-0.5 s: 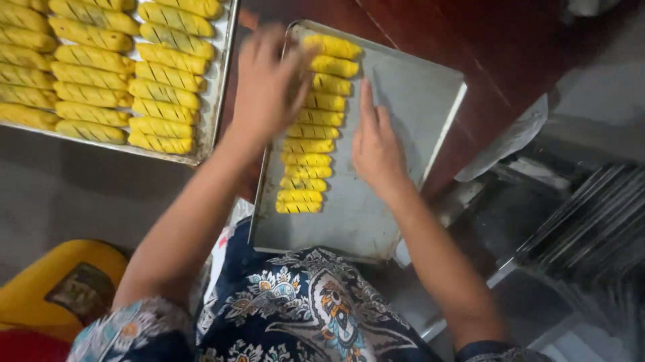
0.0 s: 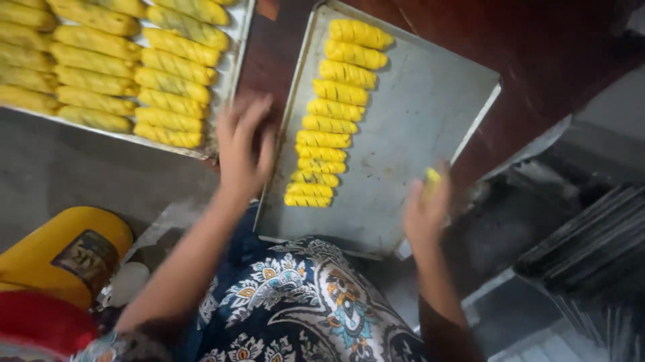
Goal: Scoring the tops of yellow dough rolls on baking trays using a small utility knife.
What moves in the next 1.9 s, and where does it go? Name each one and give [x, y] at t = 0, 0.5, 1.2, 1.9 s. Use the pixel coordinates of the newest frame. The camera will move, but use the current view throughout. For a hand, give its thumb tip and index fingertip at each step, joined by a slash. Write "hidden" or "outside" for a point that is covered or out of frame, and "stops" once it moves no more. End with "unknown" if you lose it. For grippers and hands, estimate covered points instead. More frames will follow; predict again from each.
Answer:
metal baking tray with a single row of yellow dough rolls: [373, 136] [374, 149] [369, 119] [369, 119]
small yellow utility knife: [432, 178] [428, 255] [428, 160] outside
left hand: [268, 128]/[267, 103] [262, 221]/[259, 220] [210, 204]/[205, 181] [207, 282]/[198, 273]
right hand: [418, 183]/[442, 161] [411, 250]/[418, 238] [419, 160]/[414, 172] outside

